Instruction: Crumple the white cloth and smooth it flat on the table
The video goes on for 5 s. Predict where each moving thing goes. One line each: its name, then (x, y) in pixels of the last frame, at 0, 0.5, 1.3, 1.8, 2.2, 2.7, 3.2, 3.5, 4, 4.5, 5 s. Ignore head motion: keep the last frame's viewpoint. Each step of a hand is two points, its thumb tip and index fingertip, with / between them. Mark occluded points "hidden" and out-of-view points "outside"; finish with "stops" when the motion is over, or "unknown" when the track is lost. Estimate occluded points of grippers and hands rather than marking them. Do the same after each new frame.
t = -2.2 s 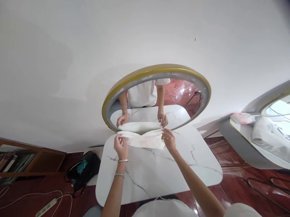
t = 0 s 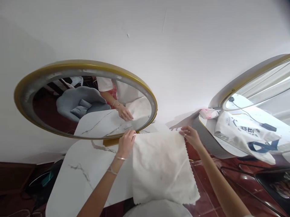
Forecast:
white cloth: (163, 168) (158, 161) (159, 147) (160, 147) (160, 160) (161, 161) (159, 157) (156, 161) (135, 170) (122, 174) (132, 172)
left hand: (135, 137)/(136, 136) (153, 150)/(149, 141) (154, 135)/(152, 128) (157, 149)/(154, 140) (160, 167)/(156, 155) (161, 176)/(158, 161) (152, 145)/(147, 137) (148, 150)/(144, 141) (128, 158)/(124, 149) (117, 181)/(111, 171) (129, 184)/(127, 170)
right hand: (180, 131)/(182, 131) (162, 150)/(162, 142) (157, 132)/(157, 126) (153, 133)/(153, 126) (159, 146)/(157, 141) (168, 161)/(168, 152) (161, 145)/(162, 136) (159, 150)/(160, 140) (138, 159)/(138, 149) (128, 163)/(128, 153) (137, 160)/(138, 151)

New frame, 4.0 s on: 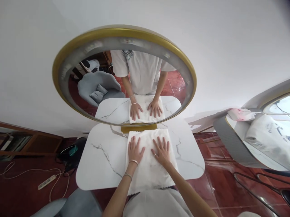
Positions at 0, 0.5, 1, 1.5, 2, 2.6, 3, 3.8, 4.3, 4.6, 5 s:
white cloth: (150, 159) (138, 160) (147, 160) (127, 163) (116, 164) (108, 160) (107, 146) (107, 147) (103, 169) (104, 165) (107, 153)
left hand: (143, 146)/(140, 138) (133, 166)/(128, 155) (144, 170)/(143, 158) (121, 173)/(122, 162) (109, 175)/(110, 166) (102, 164)/(100, 154) (100, 145)/(97, 138) (103, 137)/(100, 130) (97, 165)/(92, 156) (98, 161)/(94, 153) (100, 148)/(97, 142)
right hand: (153, 149)/(154, 140) (143, 151)/(143, 142) (152, 150)/(153, 142) (133, 153)/(134, 144) (124, 158)/(122, 149) (116, 153)/(110, 145) (113, 138)/(111, 129) (109, 136)/(112, 128) (105, 165)/(104, 152) (105, 157)/(106, 146) (107, 143)/(108, 135)

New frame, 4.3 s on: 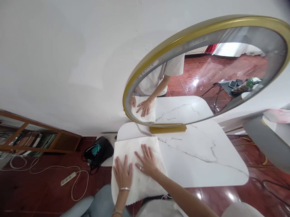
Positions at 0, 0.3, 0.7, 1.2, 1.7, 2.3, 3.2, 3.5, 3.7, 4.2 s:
white cloth: (137, 169) (136, 164) (137, 152) (139, 168) (153, 168) (155, 169) (154, 138) stops
left hand: (130, 164)/(125, 155) (130, 160)/(125, 152) (130, 147)/(125, 141) (133, 173)/(128, 164) (139, 162)/(139, 160) (138, 144)/(142, 142) (138, 128)/(135, 125) (136, 122)/(133, 124) (137, 121)/(137, 123) (140, 121)/(138, 125)
right hand: (136, 164)/(135, 151) (136, 156)/(135, 145) (135, 142)/(135, 134) (142, 160)/(140, 151) (155, 164)/(154, 154) (169, 148)/(167, 145) (167, 128)/(170, 122) (165, 130)/(166, 123) (167, 127)/(165, 121) (169, 125)/(163, 122)

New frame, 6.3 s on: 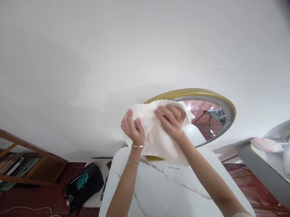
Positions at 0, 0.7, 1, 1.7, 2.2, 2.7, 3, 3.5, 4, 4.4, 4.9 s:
white cloth: (156, 130) (176, 121) (199, 118) (197, 137) (185, 155) (188, 151) (191, 147) (201, 137) (199, 128) (187, 139) (182, 141)
left hand: (137, 120)/(131, 110) (166, 114)/(161, 103) (193, 109)/(197, 96) (193, 137)/(194, 129) (174, 151)/(180, 149) (184, 151)/(183, 144) (179, 144)/(182, 140) (184, 134)/(186, 135) (202, 136)/(197, 127) (179, 149)/(175, 155) unknown
right hand: (159, 116)/(154, 112) (186, 112)/(181, 108) (219, 108)/(212, 104) (201, 134)/(203, 134) (193, 150)/(191, 152) (195, 144)/(194, 147) (201, 141)/(200, 144) (217, 130)/(210, 126) (201, 130)/(205, 125) (195, 142)/(192, 141) unknown

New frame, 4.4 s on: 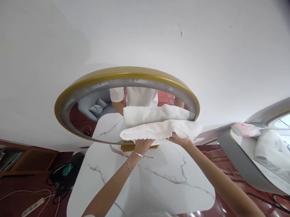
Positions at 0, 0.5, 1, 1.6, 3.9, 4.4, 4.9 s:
white cloth: (161, 131) (155, 133) (148, 136) (146, 138) (107, 137) (129, 151) (92, 123)

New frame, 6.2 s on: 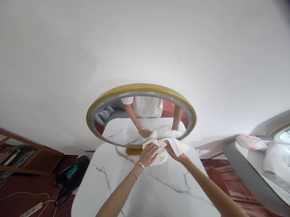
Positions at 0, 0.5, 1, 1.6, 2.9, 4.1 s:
white cloth: (162, 149) (162, 153) (166, 154) (191, 183) (182, 166) (181, 160)
left hand: (158, 153)/(159, 149) (153, 154)/(151, 149) (148, 148)/(145, 147) (152, 169)/(150, 171) (175, 152)/(173, 148) (177, 149)/(176, 142)
right hand: (168, 149)/(162, 146) (170, 155)/(169, 151) (186, 155)/(183, 149) (239, 186)/(237, 182) (185, 150)/(182, 147) (182, 151)/(182, 142)

